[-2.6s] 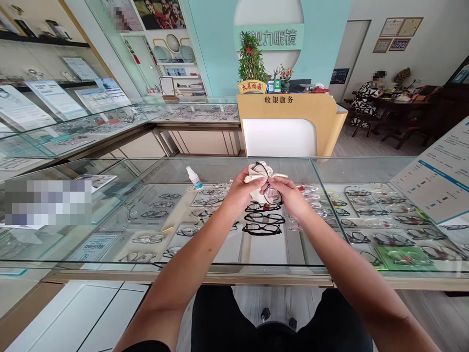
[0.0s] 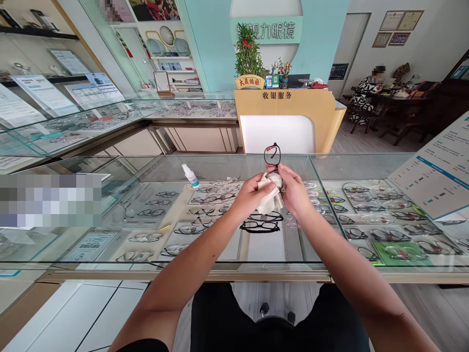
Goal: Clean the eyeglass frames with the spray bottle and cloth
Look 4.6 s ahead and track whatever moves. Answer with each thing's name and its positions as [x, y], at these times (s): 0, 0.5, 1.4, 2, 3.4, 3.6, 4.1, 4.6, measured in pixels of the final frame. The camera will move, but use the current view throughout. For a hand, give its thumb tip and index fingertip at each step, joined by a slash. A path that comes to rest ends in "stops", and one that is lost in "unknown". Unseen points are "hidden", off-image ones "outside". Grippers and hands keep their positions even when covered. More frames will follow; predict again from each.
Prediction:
black eyeglass frames: [274, 167] [275, 166] [266, 169] [263, 169] [271, 166] [265, 168] [270, 166] [268, 171]
cream cleaning cloth: [269, 195] [270, 194] [266, 191] [267, 192] [263, 192] [261, 190] [263, 189] [259, 191]
left hand: [277, 183]/[276, 177] [280, 187]/[276, 182] [265, 173]/[269, 176] [267, 174]/[268, 182] [272, 180]/[271, 176] [267, 175]/[266, 173] [271, 179]/[271, 174] [263, 171]/[267, 176]
right hand: [277, 163]/[270, 172] [277, 163]/[271, 170] [263, 176]/[259, 174] [269, 175]/[258, 173] [277, 168]/[263, 170] [268, 175]/[259, 175] [277, 169]/[266, 170] [268, 174]/[265, 185]

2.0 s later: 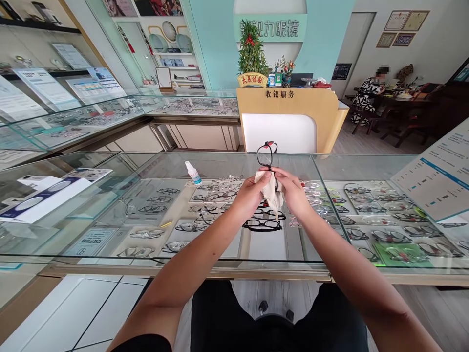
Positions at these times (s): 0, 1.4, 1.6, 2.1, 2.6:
right hand: [273, 174]/[262, 172] [281, 167]/[267, 169] [272, 173]/[263, 174] [282, 168]/[270, 169] [272, 172]/[269, 183]

